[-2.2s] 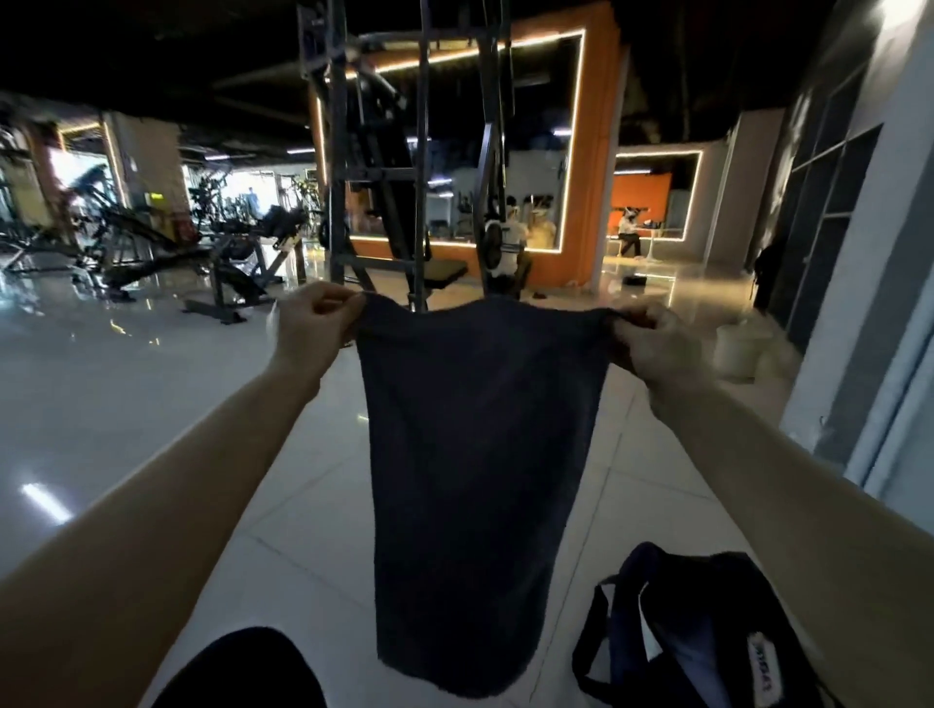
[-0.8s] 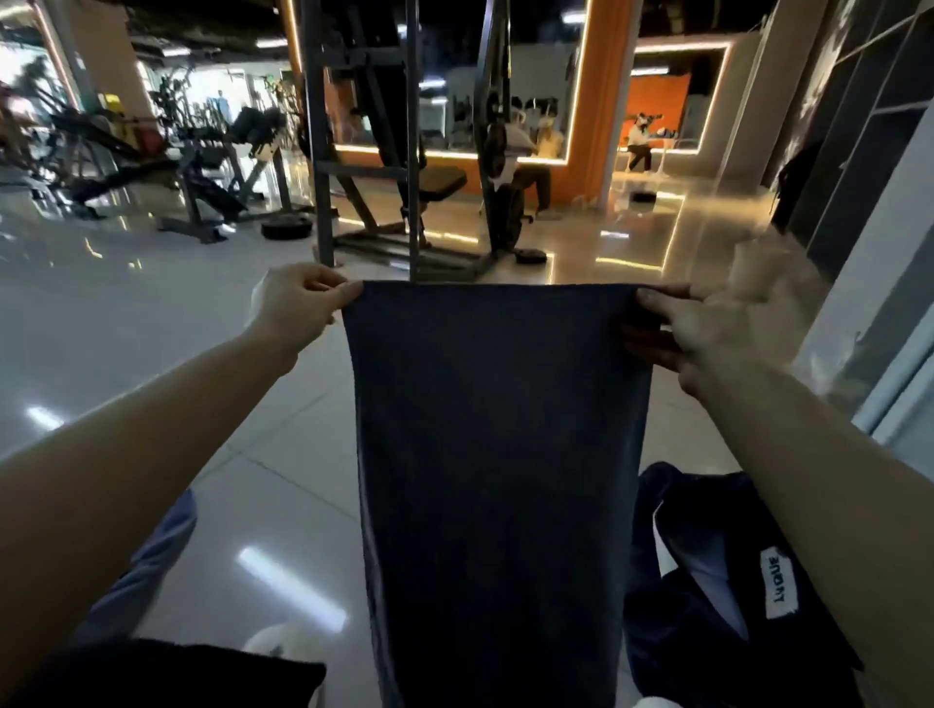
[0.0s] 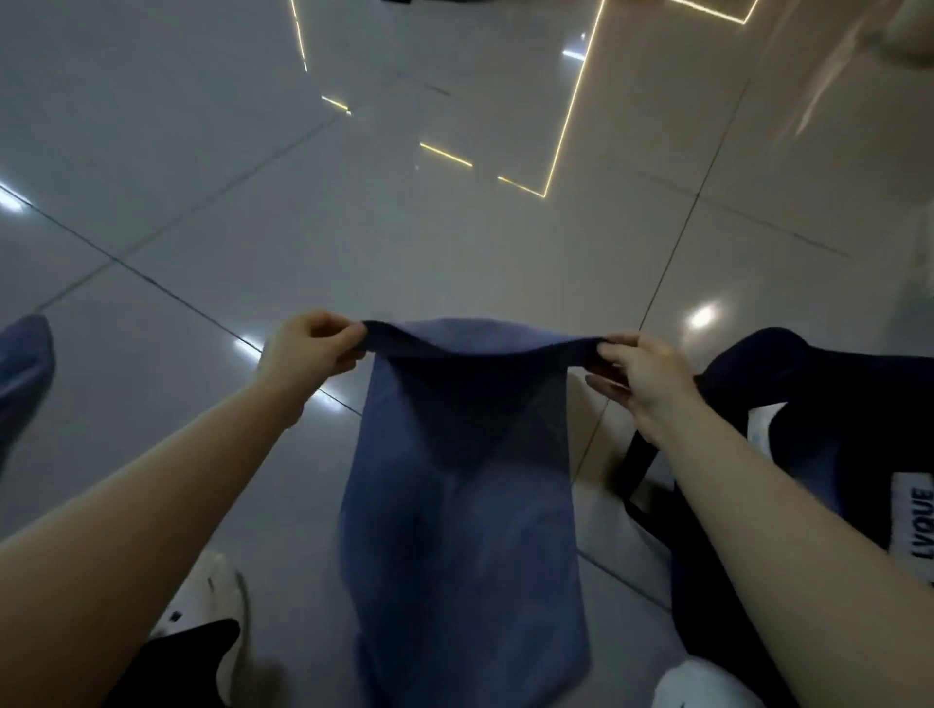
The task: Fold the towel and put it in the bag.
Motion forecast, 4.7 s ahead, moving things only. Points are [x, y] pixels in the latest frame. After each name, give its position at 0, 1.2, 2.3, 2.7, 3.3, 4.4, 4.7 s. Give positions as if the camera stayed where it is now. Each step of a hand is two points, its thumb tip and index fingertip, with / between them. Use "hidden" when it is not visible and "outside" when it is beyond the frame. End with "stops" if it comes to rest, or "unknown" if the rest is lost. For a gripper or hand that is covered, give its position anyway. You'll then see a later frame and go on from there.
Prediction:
purple yoga fitness towel: [464, 518] [457, 536] [465, 553] [460, 540] [458, 518] [451, 487] [451, 511]
left hand: [362, 332]/[361, 339] [321, 672]/[302, 688] [372, 566]/[373, 561] [385, 486]/[384, 475] [334, 398]/[353, 388] [321, 463]/[336, 455] [306, 584]/[319, 574]
right hand: [600, 352]/[604, 346] [574, 684]/[581, 690] [547, 557]/[547, 544] [555, 501]/[550, 493] [588, 399]/[577, 401] [568, 477]/[561, 466] [585, 573]/[580, 559]

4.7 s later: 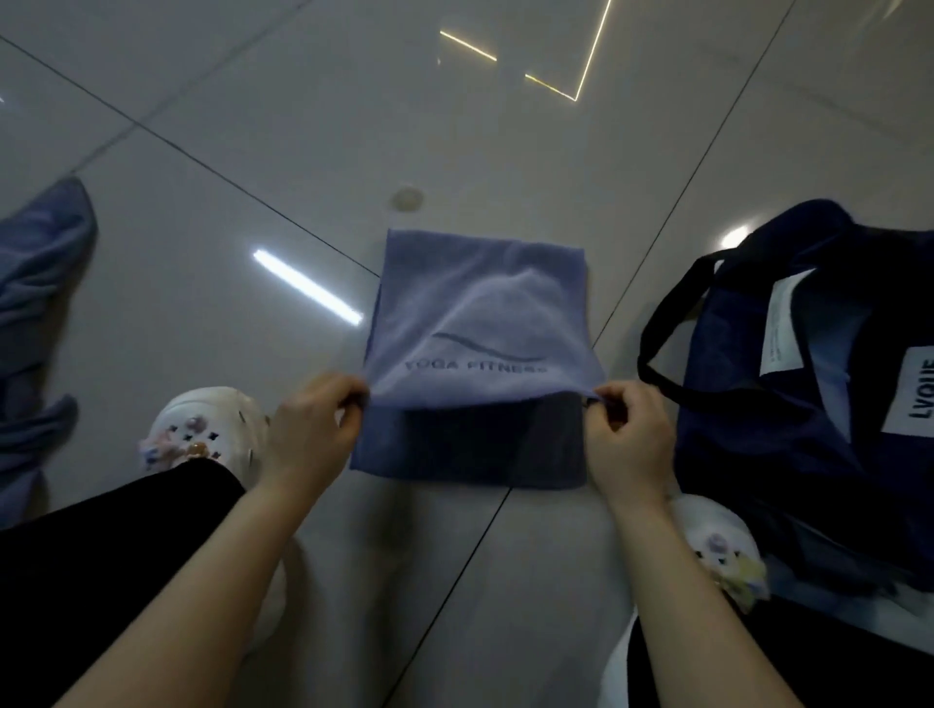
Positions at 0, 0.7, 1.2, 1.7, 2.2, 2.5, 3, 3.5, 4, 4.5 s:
purple yoga fitness towel: [479, 350] [473, 373] [470, 384] [472, 383] [478, 358] [518, 334] [501, 249] [560, 220] [535, 185] [507, 207]
left hand: [350, 400]/[361, 395] [357, 412]/[361, 413] [352, 497]/[350, 502] [364, 506]/[353, 503] [357, 455]/[365, 450] [293, 287]/[318, 274] unknown
right hand: [600, 405]/[596, 393] [591, 429]/[585, 423] [575, 487]/[574, 480] [577, 487]/[567, 486] [608, 393]/[599, 394] [726, 223]/[736, 215] outside outside outside outside

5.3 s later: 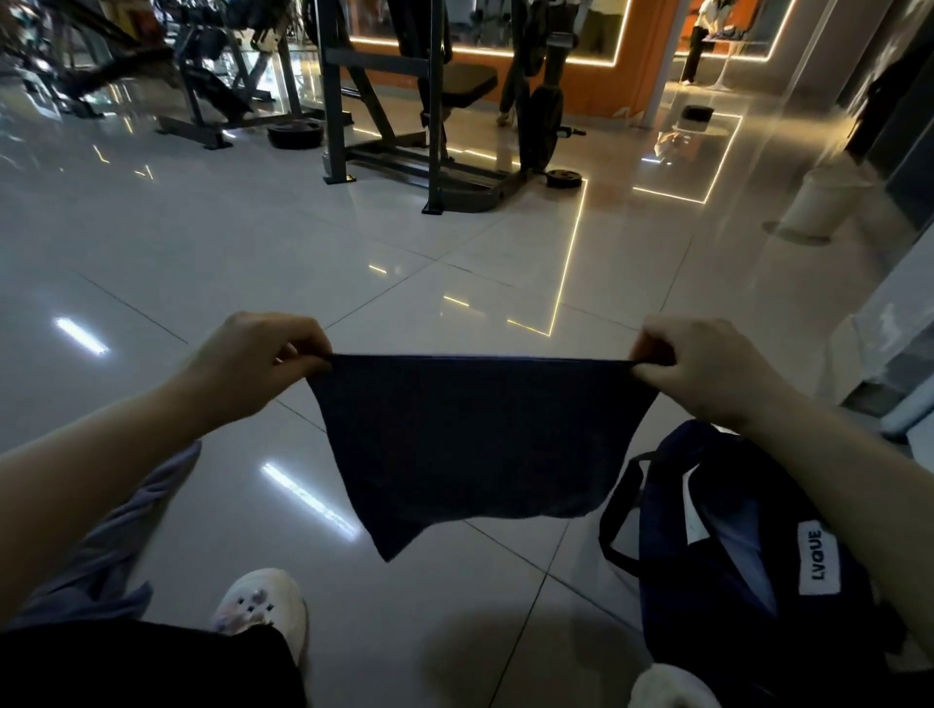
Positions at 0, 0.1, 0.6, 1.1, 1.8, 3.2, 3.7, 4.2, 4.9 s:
purple yoga fitness towel: [479, 438] [470, 449] [465, 478] [463, 605] [466, 585] [465, 576] [466, 575] [467, 562] [466, 559]
left hand: [319, 364]/[325, 358] [314, 367]/[321, 361] [314, 417]/[324, 408] [284, 591]/[291, 564] [390, 484]/[390, 485] [446, 644]/[438, 601] [456, 656]/[437, 598] [448, 553]/[435, 525] [424, 473]/[414, 462]
right hand: [627, 366]/[633, 363] [620, 377]/[625, 372] [626, 407]/[624, 399] [655, 555]/[646, 536] [533, 491]/[533, 488] [484, 620]/[504, 583] [481, 618]/[503, 580] [493, 545]/[497, 540] [506, 464]/[512, 460]

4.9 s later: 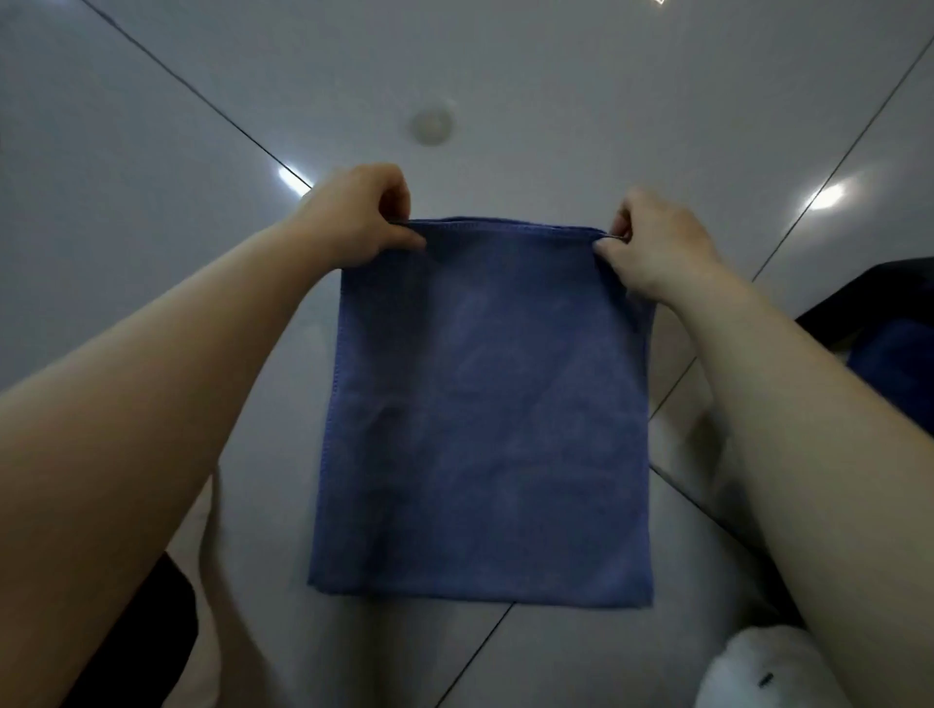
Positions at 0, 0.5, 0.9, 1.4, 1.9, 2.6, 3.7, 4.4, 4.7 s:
purple yoga fitness towel: [489, 412] [491, 486] [486, 477] [486, 493] [487, 490] [485, 643] [475, 586] [472, 439] [479, 437]
left hand: [424, 241]/[403, 216] [355, 494]/[370, 481] [359, 509]/[371, 495] [355, 594]/[358, 586] [351, 596]/[371, 560] [265, 649]/[313, 631] [438, 587]/[414, 511] [439, 423]/[417, 360] [370, 424]/[354, 382]
right hand: [597, 240]/[611, 233] [610, 511]/[602, 493] [607, 513]/[591, 495] [594, 588]/[595, 574] [632, 597]/[622, 572] [713, 619]/[684, 631] [518, 551]/[547, 490] [497, 399]/[528, 348] [479, 404]/[497, 350]

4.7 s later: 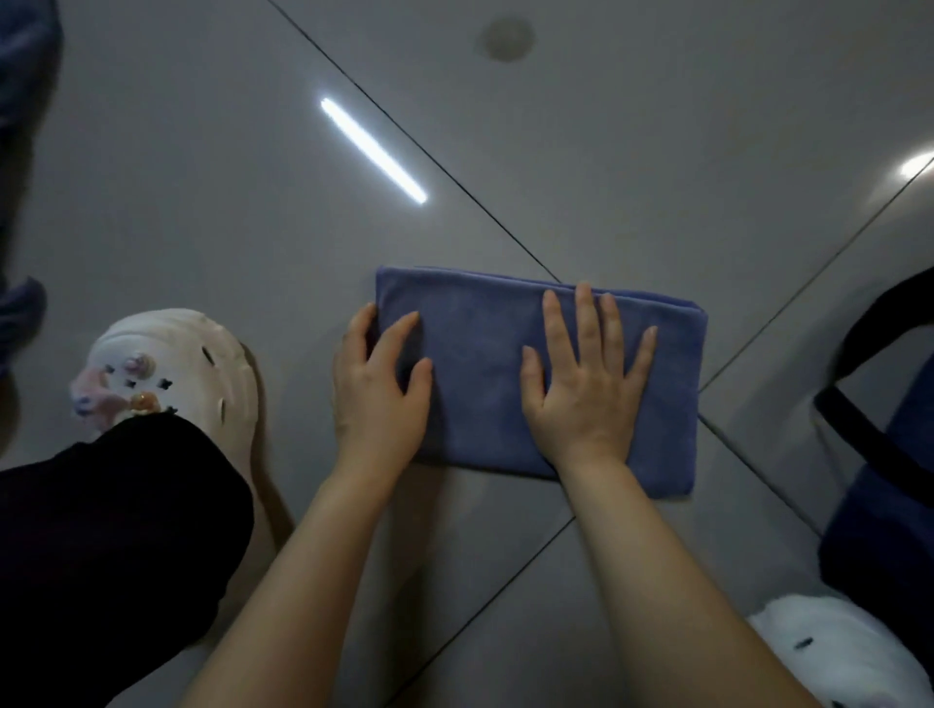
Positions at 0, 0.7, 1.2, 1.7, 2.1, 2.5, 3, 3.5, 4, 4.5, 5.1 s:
purple yoga fitness towel: [533, 380] [522, 375] [522, 354] [589, 329] [600, 346] [597, 348] [593, 348] [562, 352] [536, 359] [557, 359] [512, 348]
left hand: [424, 356]/[410, 313] [425, 365]/[425, 325] [438, 370]/[414, 261] [643, 370]/[621, 239] [583, 361]/[581, 303] [583, 374]/[579, 310] [551, 352]/[540, 306] [546, 337]/[553, 305] [531, 340]/[506, 296] [558, 324]/[550, 317] [474, 349]/[401, 279]
right hand: [536, 346]/[560, 292] [534, 346]/[560, 293] [513, 336]/[544, 281] [663, 272]/[588, 282] [630, 361]/[655, 359] [637, 349]/[705, 337] [628, 344]/[663, 350] [555, 347]/[586, 349] [541, 381]/[536, 340] [609, 346]/[623, 318] [512, 349]/[513, 298]

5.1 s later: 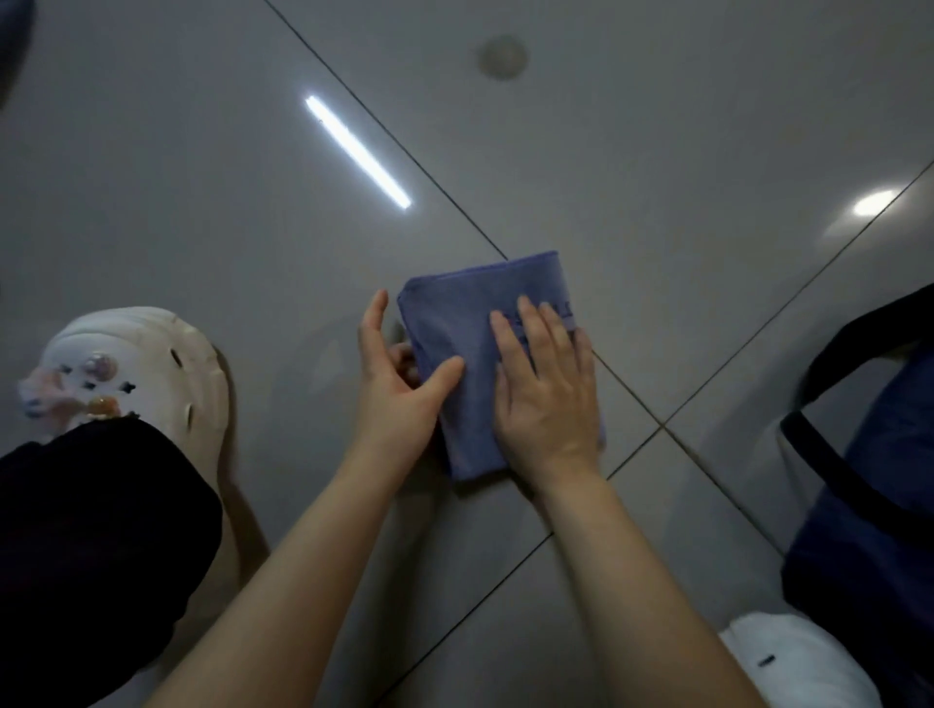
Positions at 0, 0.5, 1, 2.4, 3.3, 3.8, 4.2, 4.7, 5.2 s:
purple yoga fitness towel: [496, 362] [502, 352] [506, 344] hidden outside outside outside outside outside
navy duffel bag: [876, 511] [876, 511] [876, 511] [876, 511] [876, 511] outside outside outside outside
left hand: [458, 362]/[387, 288] [456, 372]/[463, 307] [523, 342]/[489, 261] unknown
right hand: [496, 364]/[498, 312] [538, 361]/[589, 326] [514, 405]/[512, 348] unknown

